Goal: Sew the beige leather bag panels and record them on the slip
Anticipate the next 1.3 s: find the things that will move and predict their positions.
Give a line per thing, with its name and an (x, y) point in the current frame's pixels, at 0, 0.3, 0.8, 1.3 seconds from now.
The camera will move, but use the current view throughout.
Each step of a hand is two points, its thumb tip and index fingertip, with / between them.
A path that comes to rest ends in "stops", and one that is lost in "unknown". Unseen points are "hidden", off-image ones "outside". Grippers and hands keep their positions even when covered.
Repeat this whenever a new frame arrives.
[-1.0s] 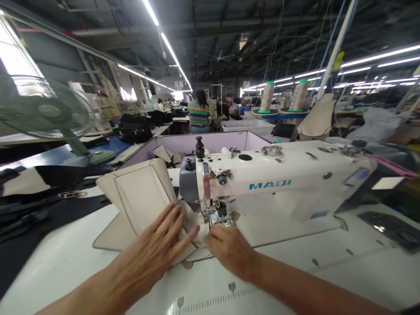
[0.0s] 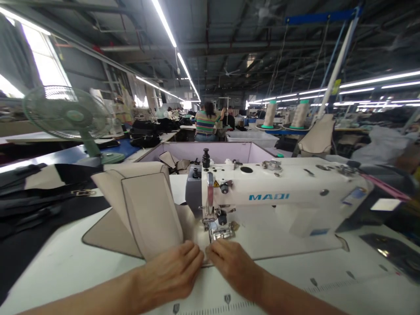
beige leather bag panel: (146, 213) (156, 214) (163, 205) (161, 197)
left hand: (197, 267)/(193, 269) (197, 278)/(196, 271) (199, 261)/(194, 259) (200, 245)/(200, 242)
right hand: (208, 257)/(209, 264) (210, 261)/(206, 254) (212, 247)/(206, 246) (212, 243)/(206, 242)

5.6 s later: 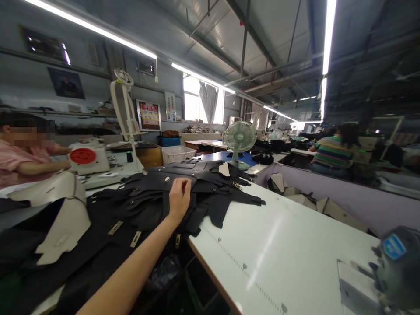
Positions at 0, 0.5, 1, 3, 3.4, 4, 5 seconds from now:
gray plastic drawer: hidden hidden (155, 284) (167, 275) stops
white paper slip pad: hidden hidden (166, 261) hidden hidden outside outside
left hand: (196, 189)/(196, 190) (188, 241)/(195, 241) (131, 288)/(147, 292) (167, 257)/(165, 260) (116, 250)/(117, 261) (223, 270)/(234, 272) outside

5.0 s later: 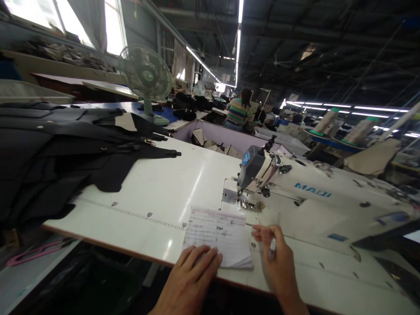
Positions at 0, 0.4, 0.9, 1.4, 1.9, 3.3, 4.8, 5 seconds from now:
clear ballpoint pen: (271, 242) (303, 260) (306, 265) (318, 263) (310, 260) (304, 264) (262, 252) (284, 260)
left hand: (210, 273)/(224, 257) (219, 278)/(224, 256) (223, 279)/(225, 257) (223, 277)/(225, 256) (223, 276)/(225, 257) (222, 277)/(224, 257) (219, 275)/(223, 259) (215, 277)/(222, 261)
right hand: (263, 231)/(262, 235) (324, 266)/(278, 230) (275, 238)/(272, 231) (291, 236)/(281, 228) (280, 237)/(279, 233) (282, 237)/(276, 226) (243, 242)/(245, 249) (251, 237)/(253, 241)

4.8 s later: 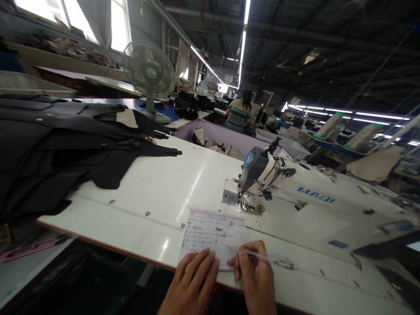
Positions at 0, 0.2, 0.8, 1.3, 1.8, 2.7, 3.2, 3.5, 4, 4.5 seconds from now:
clear ballpoint pen: (262, 257) (286, 267) (257, 253) (249, 253) (248, 253) (245, 250) (246, 251) (247, 252) (296, 279) (255, 282)
left hand: (217, 280)/(222, 263) (212, 281)/(220, 265) (207, 287)/(217, 268) (208, 286)/(218, 267) (209, 288)/(218, 268) (206, 288)/(218, 267) (208, 288)/(219, 268) (209, 288)/(219, 268) (209, 285)/(219, 267) (202, 279)/(209, 261)
right hand: (243, 246)/(245, 253) (252, 242)/(254, 246) (232, 241)/(233, 249) (232, 241)/(234, 253) (231, 240)/(233, 252) (229, 240)/(231, 251) (230, 240)/(232, 252) (230, 240)/(232, 252) (285, 254)/(279, 239) (250, 277)/(239, 266)

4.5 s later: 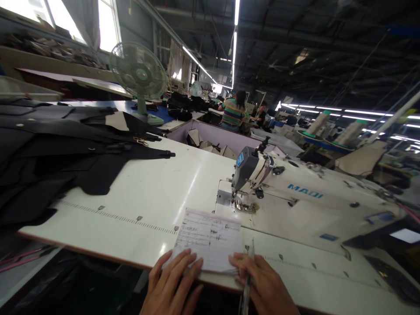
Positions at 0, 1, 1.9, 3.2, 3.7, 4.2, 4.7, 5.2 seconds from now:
white paper slip pad: (210, 242) (209, 242) (206, 240) (210, 240) (212, 242) (205, 257) (207, 265) (209, 267)
clear ballpoint pen: (249, 280) (249, 279) (252, 272) (256, 236) (260, 221) (216, 258) (224, 261) (234, 259)
left hand: (195, 281)/(202, 263) (196, 281)/(204, 265) (186, 257)/(185, 223) (189, 222)/(195, 205) unknown
right hand: (243, 275)/(232, 265) (247, 275)/(234, 265) (242, 255)/(249, 258) (250, 226)/(250, 233) (252, 210)/(253, 217) (218, 249)/(209, 245) (218, 246)/(219, 255) (225, 240)/(228, 249)

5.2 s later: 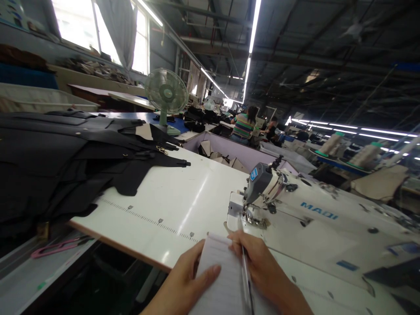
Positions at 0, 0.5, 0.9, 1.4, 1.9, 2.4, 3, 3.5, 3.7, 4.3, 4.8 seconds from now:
white paper slip pad: (223, 276) (226, 271) (225, 259) (229, 258) (231, 258) stops
clear ballpoint pen: (247, 271) (232, 250) (227, 239) (231, 230) (232, 237) (230, 237) stops
left hand: (220, 267)/(223, 248) (206, 314)/(209, 256) (215, 295)/(214, 253) (220, 299)/(217, 249) (223, 297)/(218, 249) (221, 295)/(218, 248) stops
right hand: (238, 251)/(242, 260) (233, 240)/(228, 245) (227, 230)/(221, 237) (225, 222)/(213, 231) (216, 229)/(220, 237) (214, 230)/(216, 239) stops

